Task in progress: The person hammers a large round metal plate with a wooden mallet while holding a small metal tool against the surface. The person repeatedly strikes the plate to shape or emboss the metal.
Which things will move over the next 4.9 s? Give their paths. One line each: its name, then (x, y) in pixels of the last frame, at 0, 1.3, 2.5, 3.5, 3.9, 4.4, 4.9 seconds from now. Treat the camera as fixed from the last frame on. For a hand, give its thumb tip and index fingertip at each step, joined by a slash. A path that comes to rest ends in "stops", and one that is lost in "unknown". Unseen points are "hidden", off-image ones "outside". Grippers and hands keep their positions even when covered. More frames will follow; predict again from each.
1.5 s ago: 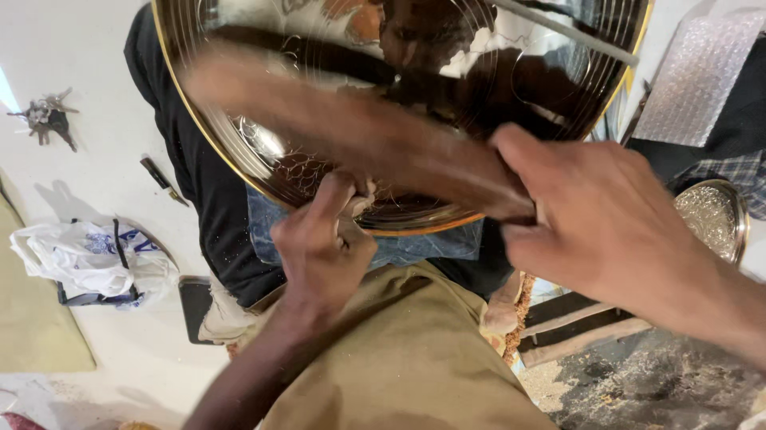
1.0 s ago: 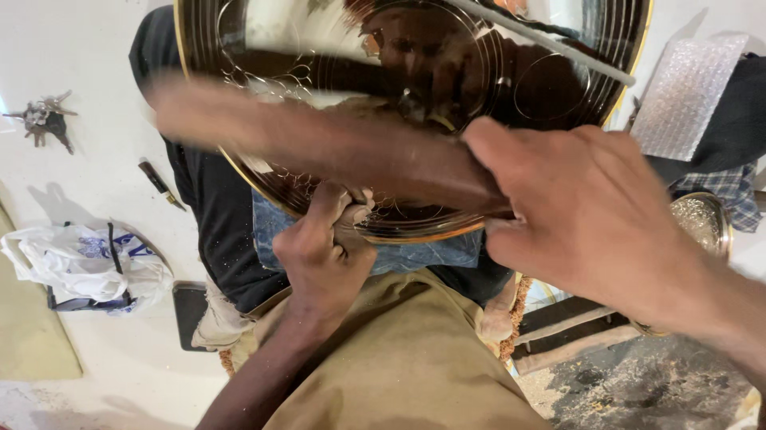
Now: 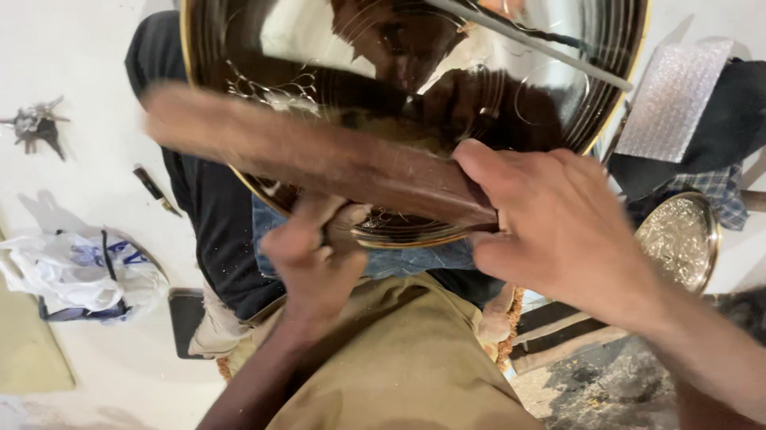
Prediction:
long wooden mallet: (326, 158) (315, 139) (573, 233) (379, 124) (358, 107) (430, 165) (472, 201)
small metal chisel: (347, 217) (376, 219) (433, 234) (383, 208) (377, 202) (396, 212) (427, 212)
left hand: (346, 205)/(348, 179) (372, 213)/(384, 201) (393, 224)/(458, 222) (371, 226)/(390, 189) (371, 222)/(379, 194) (380, 232)/(414, 201) (400, 227)/(433, 205)
right hand: (504, 237)/(491, 196) (511, 234)/(518, 193) (478, 287)/(498, 272) (508, 232)/(518, 186) (522, 221)/(514, 181) (513, 261)/(523, 218) (493, 277)/(506, 251)

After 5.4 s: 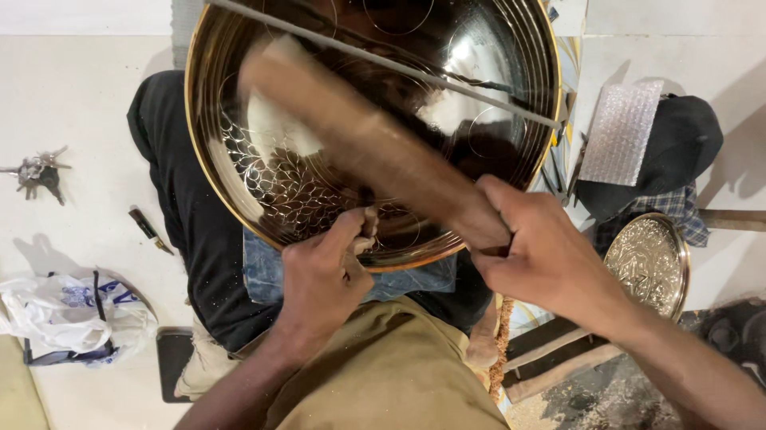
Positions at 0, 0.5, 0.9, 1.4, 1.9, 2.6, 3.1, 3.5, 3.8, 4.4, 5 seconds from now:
long wooden mallet: (377, 149) (358, 139) (363, 190) (332, 147) (354, 177) (381, 122) (460, 239) (546, 294) (534, 227) (487, 198) (487, 209)
small metal chisel: (363, 233) (371, 231) (367, 239) (366, 233) (374, 236) (381, 234) (416, 251) (399, 194) (384, 185) (423, 207) (426, 213)
left hand: (353, 256)/(366, 218) (359, 244)/(378, 210) (365, 260)/(374, 226) (361, 251)/(366, 226) (373, 264)/(378, 230) (373, 254)/(388, 225) (401, 260)/(440, 240) (392, 196)/(434, 191) (359, 197)/(397, 162) (384, 203)/(434, 193) (380, 209)/(415, 206)
right hand: (489, 263)/(489, 226) (442, 248)/(446, 220) (501, 243)/(498, 208) (476, 231)/(478, 194) (481, 243)/(485, 206) (503, 241)/(511, 210) (482, 294)/(496, 282) (454, 323)/(470, 323) (451, 303)/(470, 287) (443, 284)/(464, 272) (464, 278)/(485, 261)

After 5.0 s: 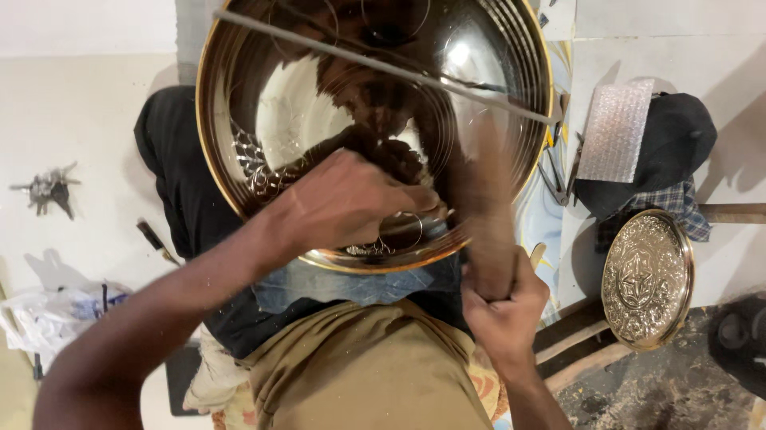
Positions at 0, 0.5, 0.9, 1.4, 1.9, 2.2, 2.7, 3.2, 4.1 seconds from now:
long wooden mallet: (488, 209) (459, 168) (446, 167) (460, 210) (485, 231) (473, 234) (461, 225) (489, 175) (456, 208)
small metal chisel: (429, 213) (406, 198) (404, 198) (420, 218) (425, 212) (428, 215) (413, 212) (405, 202) (412, 208)
left hand: (384, 211)/(417, 206) (364, 214)/(399, 191) (366, 222)/(402, 189) (370, 212)/(421, 209) (378, 202)/(438, 203) (392, 205)/(441, 207) (371, 199)/(429, 206) (367, 209)/(404, 188) (370, 206)/(418, 202)
right hand: (468, 277)/(489, 260) (482, 253)/(499, 228) (471, 256)/(487, 230) (460, 281)/(482, 262) (445, 297)/(461, 282) (440, 299)/(458, 287) (460, 289)/(479, 275) (468, 256)/(485, 233) (450, 289)/(471, 268)

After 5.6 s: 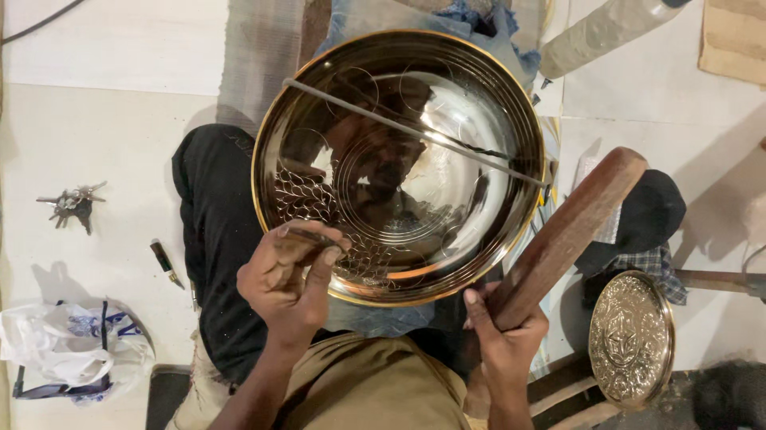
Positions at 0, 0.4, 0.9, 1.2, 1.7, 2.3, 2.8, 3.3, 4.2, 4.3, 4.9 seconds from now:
long wooden mallet: (563, 242) (650, 160) (596, 188) (547, 231) (433, 231) (358, 201) (368, 200) (483, 232) (501, 322) (487, 276) (370, 228)
small metal chisel: (314, 236) (283, 238) (265, 181) (342, 244) (365, 256) (367, 258) (374, 257) (405, 255) (423, 283) (422, 269) (367, 266)
left hand: (333, 245)/(326, 235) (310, 240)/(299, 242) (285, 189)/(270, 163) (355, 252)/(349, 225) (357, 264)/(371, 238) (359, 270)/(366, 245) (371, 278)/(378, 236) (381, 267)/(411, 249) (390, 273)/(420, 274) (387, 281)/(429, 268) (360, 264)/(364, 244)
right hand: (468, 295)/(482, 293) (525, 227)/(546, 218) (500, 252)/(515, 244) (472, 286)/(487, 281) (438, 317)/(459, 281) (460, 296)/(450, 244) (475, 301)/(467, 256) (471, 320)/(488, 294) (439, 338)/(457, 333) (445, 335)/(464, 315) (478, 290)/(466, 243)

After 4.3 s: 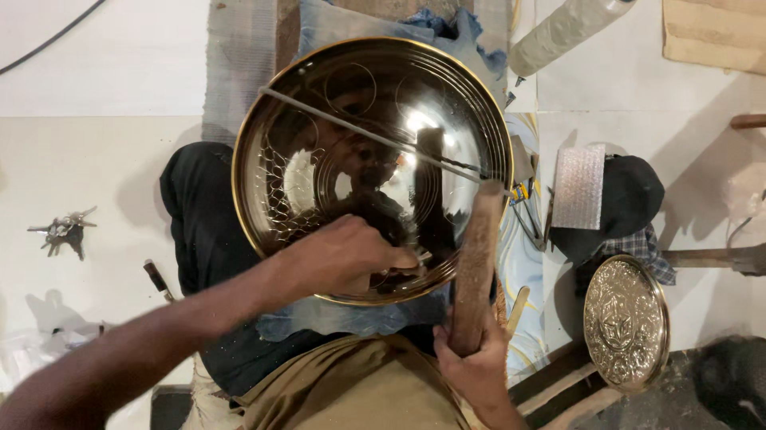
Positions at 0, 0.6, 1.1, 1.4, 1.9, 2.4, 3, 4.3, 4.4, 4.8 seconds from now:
long wooden mallet: (475, 269) (354, 227) (474, 274) (460, 285) (445, 277) (465, 250) (410, 199) (372, 180) (354, 188) (319, 197)
small metal chisel: (409, 265) (355, 266) (409, 240) (417, 260) (413, 264) (404, 253) (381, 245) (340, 253) (347, 260) (353, 260)
left hand: (377, 279)/(416, 264) (349, 264)/(351, 245) (382, 260)/(412, 231) (377, 252)/(424, 254) (378, 257)/(423, 262) (369, 259)/(415, 245) (360, 268)/(383, 237) (341, 272)/(348, 242) (343, 269)/(352, 247) (348, 275)/(356, 253)
right hand: (439, 330)/(456, 309) (462, 280)/(448, 235) (427, 334)/(445, 319) (429, 338)/(449, 333) (434, 330)/(454, 317) (449, 318)/(464, 294) (462, 291)/(462, 252) (418, 267)/(424, 238) (416, 269)/(423, 238) (434, 264)/(423, 218)

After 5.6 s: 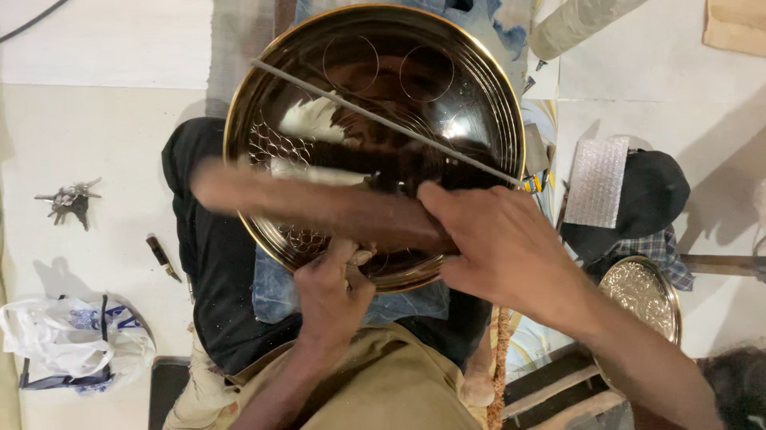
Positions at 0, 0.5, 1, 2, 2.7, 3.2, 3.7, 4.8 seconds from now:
long wooden mallet: (329, 208) (406, 186) (475, 267) (476, 283) (424, 225) (357, 168) (343, 230) (347, 235)
small metal chisel: (357, 257) (386, 247) (409, 267) (408, 260) (389, 252) (353, 251) (346, 267) (353, 273)
left hand: (356, 268)/(361, 240) (370, 269)/(391, 239) (383, 269)/(421, 260) (383, 264)/(414, 258) (374, 268)/(397, 239) (346, 267)/(353, 239) (350, 271)/(338, 240) (350, 258)/(357, 233)
right hand: (446, 259)/(436, 206) (458, 279)/(469, 248) (443, 331)/(460, 313) (445, 332)/(460, 325) (451, 302)/(457, 272) (467, 273)/(464, 232) (460, 266)/(447, 211) (481, 271)/(473, 239)

